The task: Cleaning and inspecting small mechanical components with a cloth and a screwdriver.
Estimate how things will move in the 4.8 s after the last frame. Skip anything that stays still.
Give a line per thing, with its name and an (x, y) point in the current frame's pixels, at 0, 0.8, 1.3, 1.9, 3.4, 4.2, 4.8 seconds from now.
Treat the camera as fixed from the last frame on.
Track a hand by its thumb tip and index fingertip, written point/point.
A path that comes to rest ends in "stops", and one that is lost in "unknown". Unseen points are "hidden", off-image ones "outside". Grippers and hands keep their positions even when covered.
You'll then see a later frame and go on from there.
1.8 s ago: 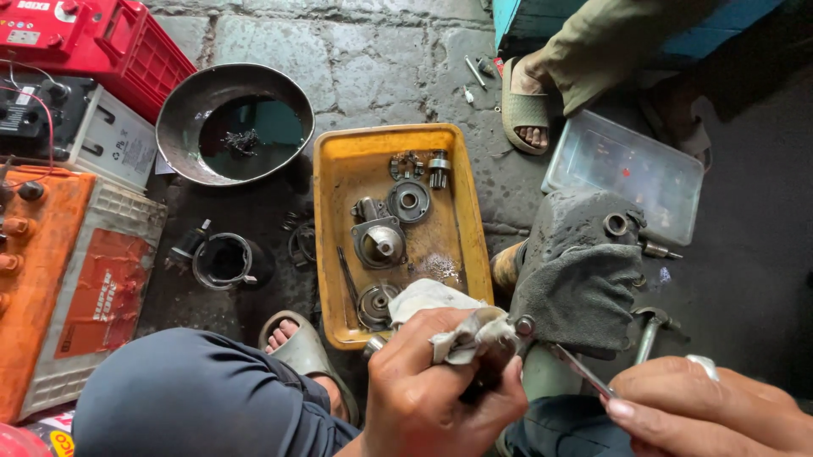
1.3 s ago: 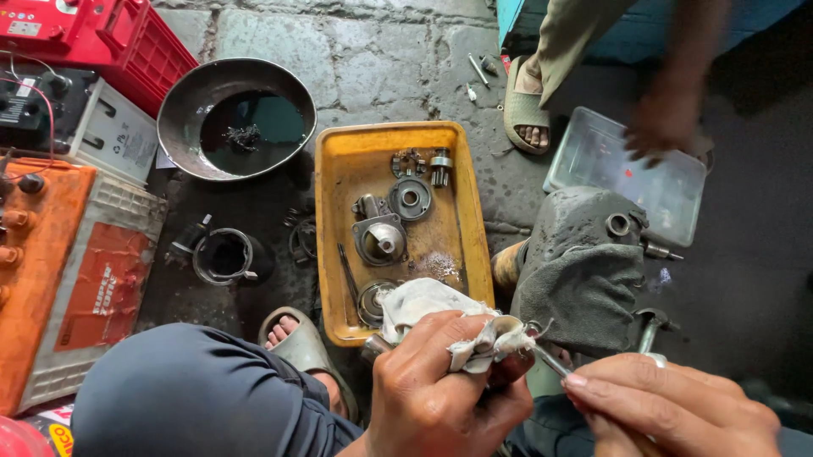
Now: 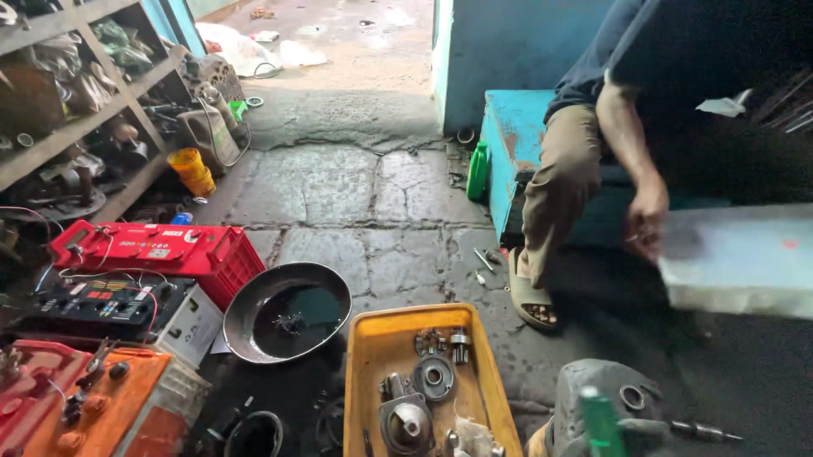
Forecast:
stained white cloth: (475, 439) outside outside outside outside outside outside
green-handled screwdriver: (600, 425) (784, 428) (547, 443) (614, 397) (551, 399) outside (636, 427)
metal fork lever with plunger: hidden (471, 412) (501, 439) (498, 446) outside outside (557, 384)
left hand: (489, 438)/(496, 432) (501, 455)/outside outside outside outside outside outside
right hand: (585, 419)/(573, 405) (674, 410)/(661, 417) outside (571, 447)/outside (562, 435)/outside outside outside

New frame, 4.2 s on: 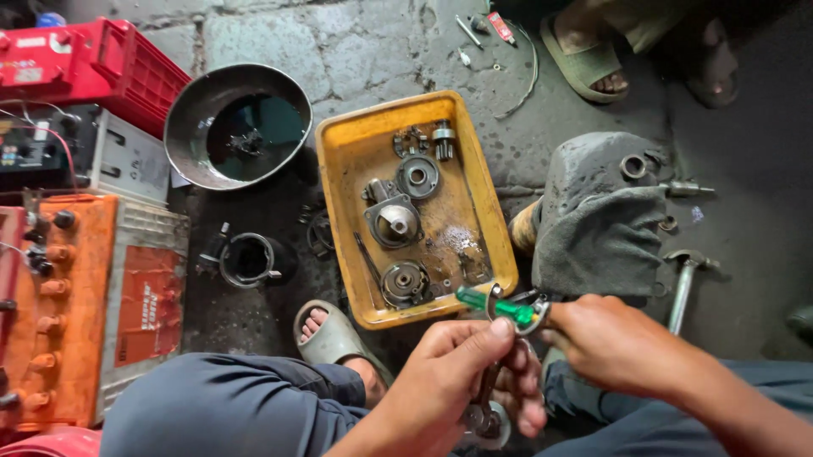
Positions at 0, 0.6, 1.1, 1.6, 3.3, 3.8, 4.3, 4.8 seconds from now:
stained white cloth: (499, 320) (487, 342) (487, 342) (487, 342) hidden (544, 320) (757, 275) (629, 206)
green-handled screwdriver: (508, 310) (635, 235) (688, 209) (671, 209) (549, 314) stops
metal fork lever with plunger: (495, 368) (536, 292) (514, 257) (410, 133) (415, 178) stops
round metal motor end cover: (404, 283) (404, 283) (404, 283) (404, 283) (420, 258) (443, 251) (473, 242) (492, 204)
left hand: (505, 326)/(524, 372) (482, 298)/(468, 303) (465, 289)/(463, 293) (403, 148)/(404, 152) (401, 257)/(408, 251) unknown
right hand: (543, 339)/(541, 334) (677, 284)/(677, 271) (737, 250)/(721, 238) (726, 252)/(717, 243) unknown

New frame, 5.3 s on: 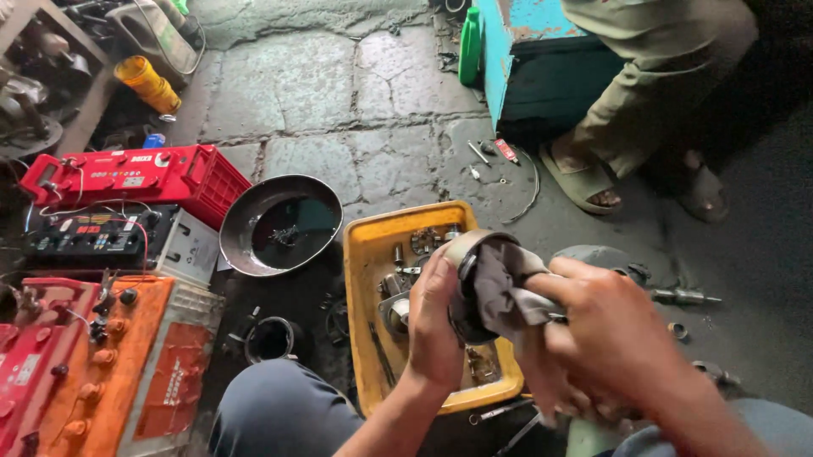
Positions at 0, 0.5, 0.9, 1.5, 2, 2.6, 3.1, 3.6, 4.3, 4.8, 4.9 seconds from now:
stained white cloth: (514, 298) (614, 309) (600, 311) (594, 312) (591, 312) (576, 302) (574, 297) (590, 300) (589, 306) stops
round metal motor end cover: (480, 282) (475, 283) (477, 284) (474, 285) (469, 281) (522, 359) (517, 354) stops
left hand: (439, 262)/(471, 240) (410, 249)/(475, 238) (408, 253)/(471, 239) (407, 253)/(469, 240) (454, 317)/(476, 236) (505, 360)/(538, 308) (500, 346)/(533, 303) (504, 358)/(526, 294) (502, 350)/(523, 291) stops
right hand: (545, 320)/(528, 278) (626, 273)/(633, 260) (607, 282)/(613, 266) (605, 284)/(611, 267) (610, 289)/(609, 268) (596, 289)/(593, 262) (590, 291)/(592, 265) (575, 296)/(592, 269) (610, 300)/(581, 251) (592, 303)/(580, 256) (582, 311)/(578, 262)

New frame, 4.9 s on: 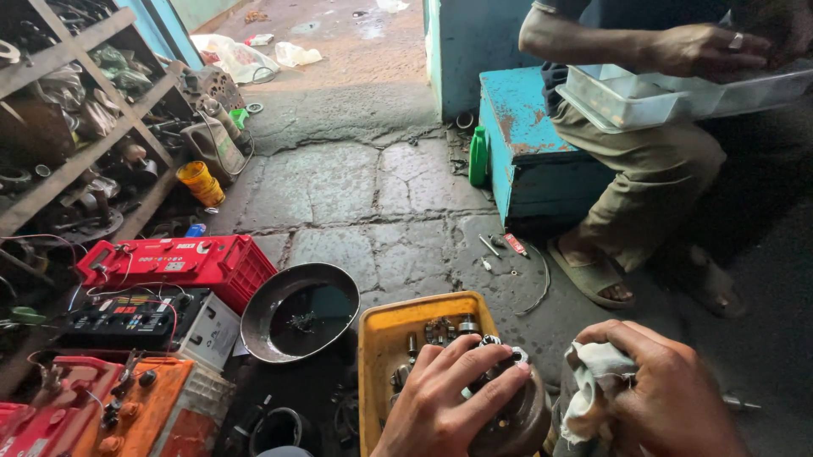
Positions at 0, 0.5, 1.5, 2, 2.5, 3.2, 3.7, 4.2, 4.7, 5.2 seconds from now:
stained white cloth: (592, 387) (590, 391) (590, 392) (589, 392) (590, 395) (597, 395) (597, 375) (563, 403) (499, 414) (507, 452)
round metal motor end cover: (508, 406) (508, 407) (508, 407) (507, 408) (505, 406) (505, 397) (453, 358) (453, 389) (466, 379) (479, 377)
left hand: (508, 424)/(524, 366) (510, 426)/(525, 365) (510, 427)/(523, 366) (508, 426)/(525, 367) (519, 437)/(523, 364) (532, 445)/(515, 353) (418, 345)/(450, 316) (422, 366)/(466, 360) (453, 368)/(469, 364) (486, 380)/(484, 359)
right hand: (590, 395)/(581, 345) (599, 380)/(582, 357) (591, 376)/(582, 359) (588, 378)/(583, 357) (600, 396)/(581, 347) (571, 360)/(586, 362) (597, 372)/(589, 348) (575, 371)/(578, 371) (478, 427)/(504, 420) outside/(472, 436)

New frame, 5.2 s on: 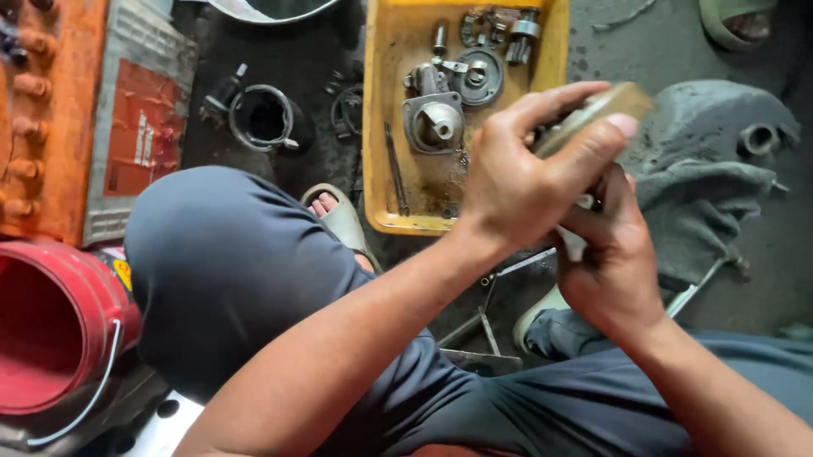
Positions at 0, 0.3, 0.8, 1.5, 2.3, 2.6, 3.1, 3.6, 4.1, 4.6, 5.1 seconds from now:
stained white cloth: (578, 228) (580, 199) (589, 238) (664, 193) (543, 272) (554, 215) (600, 222) (665, 186) (659, 189) (664, 168) (597, 193)
round metal motor end cover: (591, 127) (583, 129) (608, 155) (602, 144) (555, 160) (550, 173) (575, 172) (683, 185) (668, 193) (664, 167) (531, 156)
left hand: (621, 133)/(601, 99) (588, 124)/(576, 103) (595, 143)/(607, 144) (598, 149)/(619, 138) (586, 155)/(579, 131) (577, 158)/(568, 148) (581, 157)/(589, 113) (708, 259)/(697, 128) (678, 274)/(674, 148) (681, 219)/(670, 100) (505, 111)/(527, 98)
right hand: (552, 236)/(536, 203) (550, 226)/(537, 204) (604, 257)/(592, 229) (676, 202)/(678, 186) (543, 246)/(530, 231) (564, 238)/(539, 213) (657, 211)/(631, 164) (660, 206)/(676, 147) (663, 215)/(670, 156) (666, 192)/(663, 143) (602, 201)/(634, 171)

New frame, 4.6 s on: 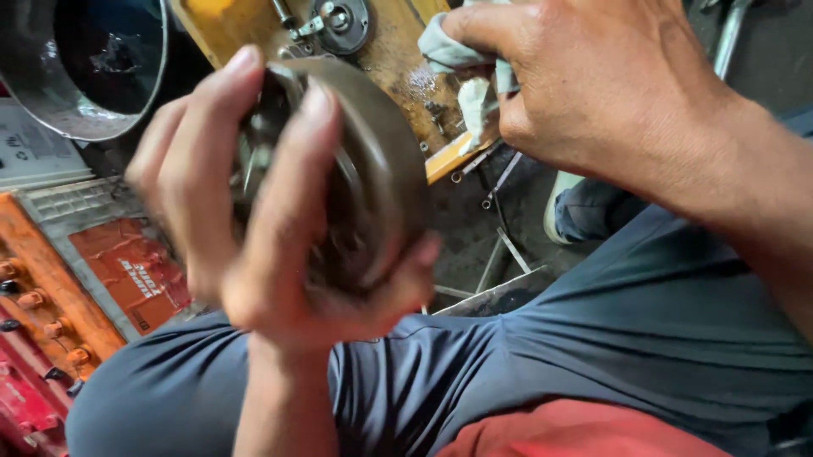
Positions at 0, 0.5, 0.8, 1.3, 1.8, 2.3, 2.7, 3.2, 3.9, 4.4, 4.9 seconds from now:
stained white cloth: (467, 70) (444, 125) (448, 158) (473, 157) (517, 128) (348, 93) (376, 112) (473, 265) (514, 158) (420, 201) (394, 193)
round metal motor end cover: (340, 184) (321, 166) (327, 196) (270, 193) (282, 189) (325, 201) (367, 178) (302, 149) (295, 182) (380, 185) (365, 194)
left hand: (408, 225)/(288, 95) (243, 156)/(279, 101) (246, 170)/(295, 102) (171, 191)/(227, 103) (159, 189)/(233, 112) (232, 196)/(307, 94) (317, 170)/(354, 99) (311, 263)/(281, 74) (160, 189)/(239, 111) (272, 169)/(352, 136) (278, 173)/(354, 147)
right hand: (492, 94)/(443, 43) (453, 133)/(469, 69) (454, 103)/(463, 101) (464, 94)/(447, 88) outside (372, 237)/(342, 208) (413, 202)/(386, 182) (420, 160)/(373, 143) (534, 28)/(517, 1) (407, 217)/(384, 175) (411, 242)/(367, 218)

